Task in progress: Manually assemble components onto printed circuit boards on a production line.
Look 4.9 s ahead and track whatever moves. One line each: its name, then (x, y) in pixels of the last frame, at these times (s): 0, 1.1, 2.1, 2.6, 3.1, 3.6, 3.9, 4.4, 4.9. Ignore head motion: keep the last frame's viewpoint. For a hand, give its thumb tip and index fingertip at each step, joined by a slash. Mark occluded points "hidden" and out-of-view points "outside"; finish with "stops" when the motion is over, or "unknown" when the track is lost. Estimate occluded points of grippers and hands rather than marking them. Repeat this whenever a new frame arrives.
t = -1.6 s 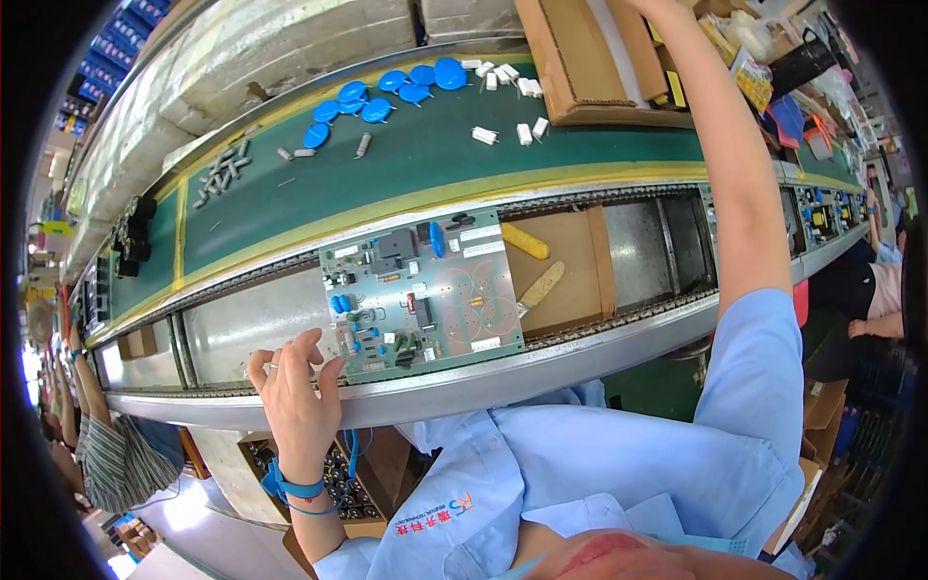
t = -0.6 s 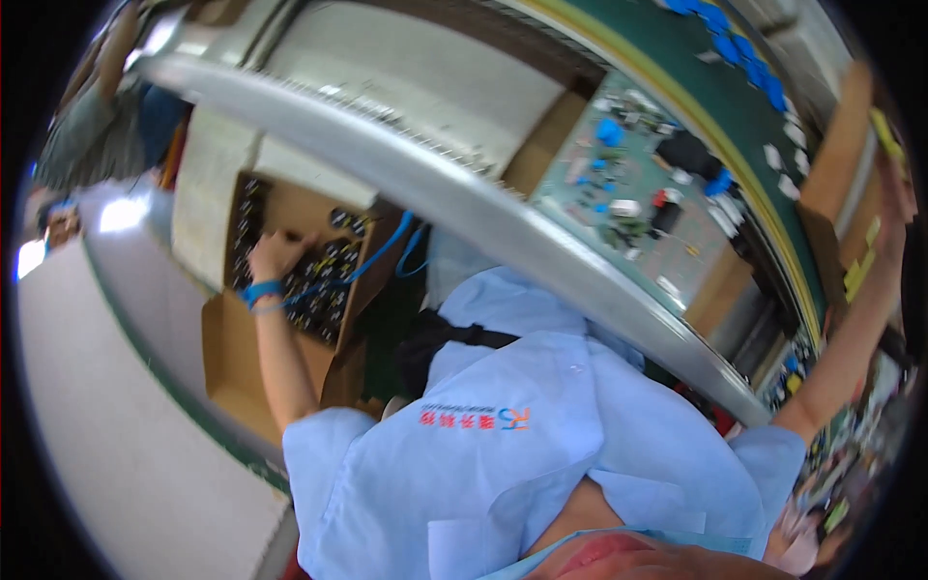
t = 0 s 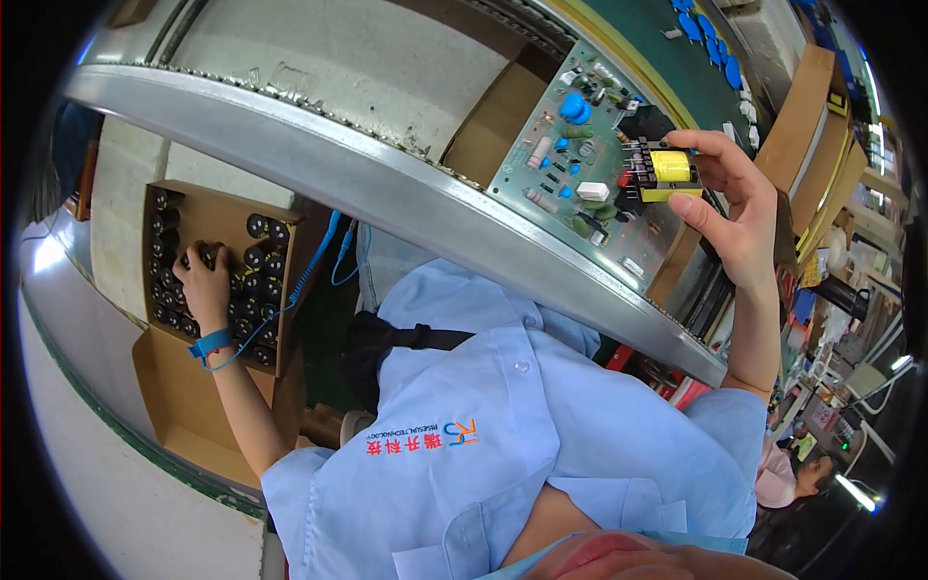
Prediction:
yellow and black transformer: (664, 171) (626, 171) stops
large black cylindrical capacitor: hidden hidden hidden (187, 260) (587, 348) (688, 212) (674, 212) (668, 204) (668, 204)
large black cylindrical capacitor: hidden hidden hidden hidden (566, 389) (609, 357) (597, 355) (653, 337) (706, 238)
large black cylindrical capacitor: hidden hidden hidden hidden (586, 413) (584, 407) (572, 400) (613, 377) (628, 360)
large black cylindrical capacitor: hidden hidden hidden hidden (530, 447) (532, 431) (520, 420) (569, 413) (572, 400)
left hand: (220, 248)/(198, 244) (221, 237)/(198, 234) (222, 236)/(197, 233) (197, 259)/(177, 247) (524, 431)/(541, 319) (580, 375)/(583, 320) (553, 344)/(573, 318) (611, 347)/(612, 272) (628, 349)/(616, 330)
right hand: (668, 202)/(671, 141) (644, 208)/(640, 148) (645, 198)/(633, 142) (667, 208)/(666, 131) (596, 348)/(603, 309) (688, 234)/(701, 197) (676, 229)/(690, 193) (635, 386)/(651, 297) (691, 249)/(711, 214)

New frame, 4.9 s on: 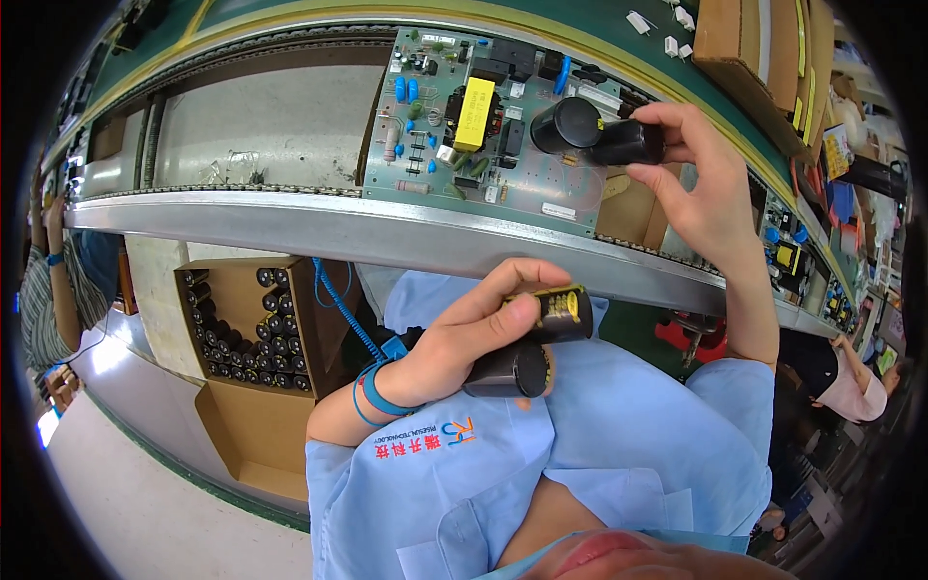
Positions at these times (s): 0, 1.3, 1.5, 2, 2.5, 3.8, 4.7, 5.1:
large black cylindrical capacitor: (551, 315) (546, 308) (543, 300) (608, 200) (573, 182) (556, 177) stops
large black cylindrical capacitor: (508, 370) (501, 359) (499, 358) (511, 331) (521, 344) (623, 237) (611, 196) (644, 194)
left hand: (538, 302)/(566, 283) (511, 283)/(549, 276) (485, 264)/(546, 282) (527, 343)/(576, 303) (542, 404)/(570, 286) (511, 335)/(512, 234) (392, 215)/(339, 154) (371, 205)/(349, 138)
right hand: (638, 166)/(639, 116) (627, 169)/(627, 119) (632, 176)/(623, 116) (632, 231)/(611, 194) (593, 211)/(581, 162) (632, 276)/(617, 240) (629, 226)/(621, 180) (619, 268)/(634, 209)

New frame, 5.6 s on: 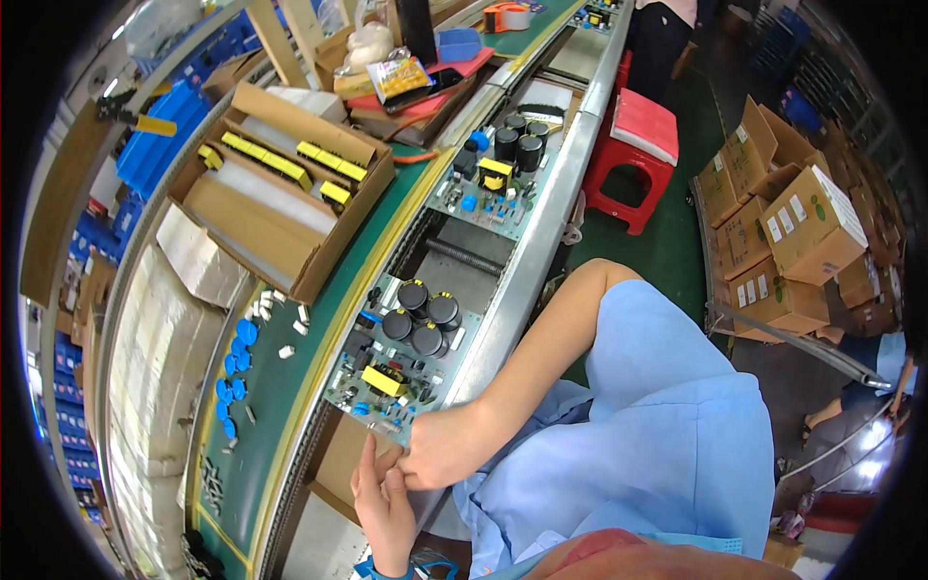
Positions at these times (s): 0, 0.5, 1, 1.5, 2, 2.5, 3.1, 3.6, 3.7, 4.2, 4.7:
green circuit board: (402, 355) (443, 272) (485, 196) (524, 122) stops
yellow and black transformer: (383, 380) (428, 288) (478, 202) (524, 124) (530, 120) stops
large black cylindrical capacitor: (397, 325) (444, 244) (490, 172) (528, 106) (532, 105) hidden hidden hidden hidden hidden hidden
large black cylindrical capacitor: (413, 297) (458, 216) (503, 147) (540, 88) hidden hidden hidden hidden hidden hidden hidden
large black cylindrical capacitor: (426, 339) (473, 254) (516, 183) (550, 113) (550, 112) hidden hidden hidden hidden hidden hidden
large black cylindrical capacitor: (444, 310) (486, 228) (525, 157) (560, 95) hidden hidden hidden hidden hidden hidden hidden
green circuit board: outside outside outside outside outside outside outside outside (289, 578) (323, 528) (346, 468)
green circuit board with black capacitors: (500, 174) (504, 169) (531, 124) (556, 78) (555, 79) hidden hidden hidden hidden hidden hidden
left hand: (391, 469)/(366, 439) (385, 457)/(355, 428) (385, 462)/(362, 436) (385, 467)/(365, 439) (388, 461)/(371, 434) (287, 548)/(271, 541) outside outside outside (333, 579)/(325, 575) (369, 526)/(357, 528)
right hand: (427, 475)/(420, 468) (443, 384)/(445, 378) (478, 282)/(478, 280) (514, 177)/(514, 178) (402, 342)/(397, 339) (367, 390)/(357, 400) (298, 330)/(299, 335) (255, 382)/(241, 391) (260, 372)/(247, 382) (256, 375)/(244, 373) (252, 372)/(240, 373)

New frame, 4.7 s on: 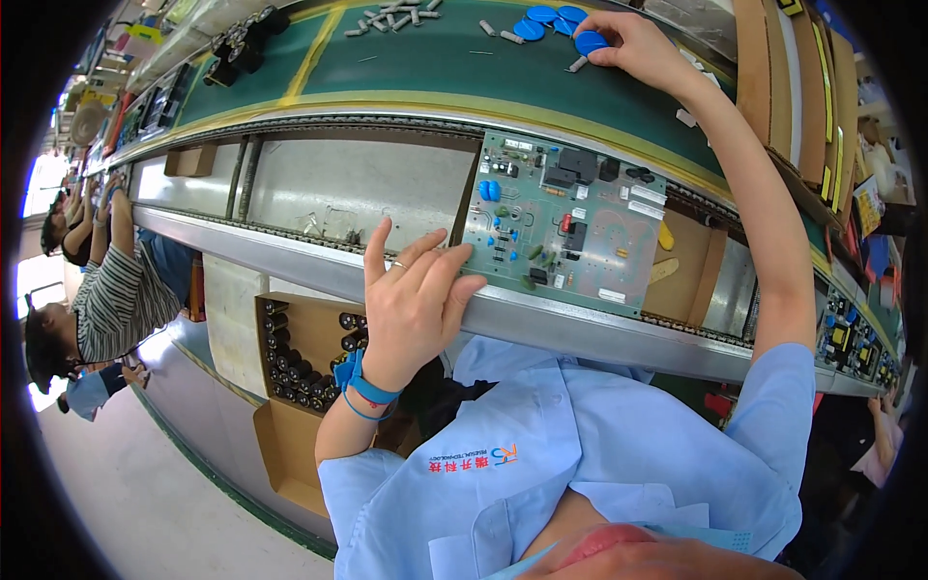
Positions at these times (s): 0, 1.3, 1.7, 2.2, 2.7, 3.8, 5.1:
blue disc varistor: (590, 43) (627, 192) (627, 187) stops
small white box component: hidden hidden hidden hidden (684, 123) (525, 251) (529, 251)
right hand: (600, 52)/(585, 34) (659, 201)/(651, 194) (660, 183)/(646, 179) (656, 57)/(638, 30) (688, 128)/(679, 111) (557, 256)/(551, 251) (569, 258)/(555, 250)

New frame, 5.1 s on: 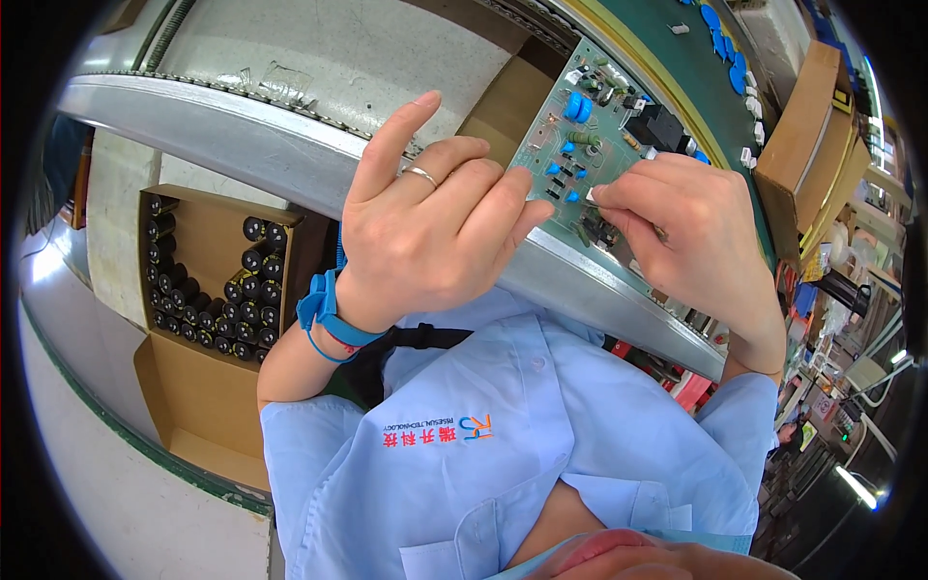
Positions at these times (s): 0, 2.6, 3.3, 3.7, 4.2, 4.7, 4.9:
yellow and black transformer: hidden (674, 184) (658, 176) (644, 175) (640, 171) stops
left hand: (532, 200)/(514, 177) (515, 217)/(503, 205) (538, 234)/(521, 210) (540, 231)/(515, 208) (528, 225)/(521, 204) unknown
right hand: (620, 215)/(612, 202) (680, 218)/(688, 145) (664, 216)/(675, 149) (646, 215)/(658, 148) (643, 205)/(647, 145) stops

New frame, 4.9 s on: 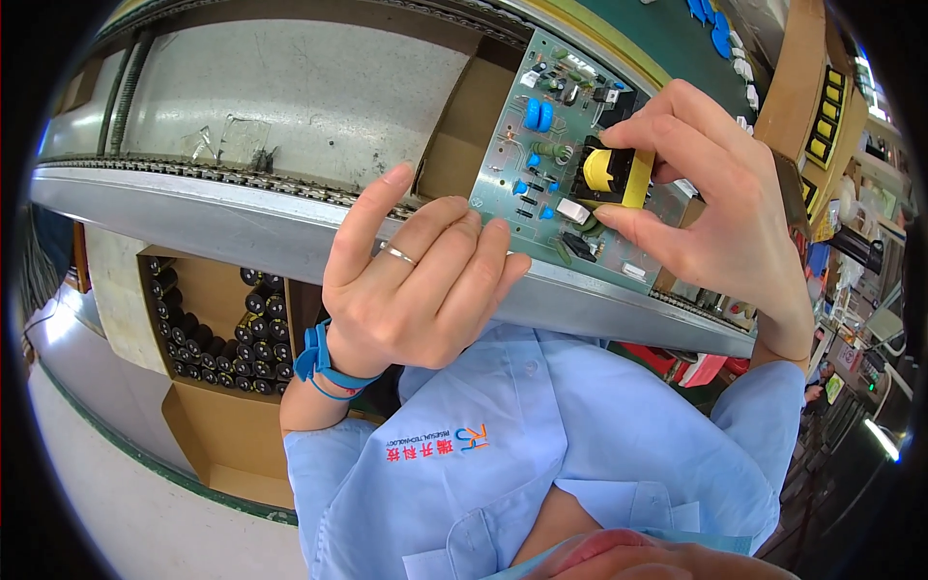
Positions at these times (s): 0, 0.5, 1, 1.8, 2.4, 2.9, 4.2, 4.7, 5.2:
gray cylindrical resistor: hidden hidden hidden outside (459, 3) (501, 216) (538, 214) (527, 238) (527, 238)
gray cylindrical resistor: hidden hidden (653, 0) outside hidden hidden hidden (553, 159) (541, 150)
left hand: (500, 247)/(493, 226) (493, 247)/(491, 229) (488, 241)/(483, 231) outside outside (469, 218)/(498, 199) (488, 245)/(529, 222) (474, 259)/(500, 235) (489, 267)/(507, 247)
right hand: (628, 203)/(617, 143) (621, 216)/(601, 155) (680, 17)/outside outside (692, 23)/(695, 0) (643, 1)/outside outside (579, 167)/(584, 151) (571, 169)/(560, 164)

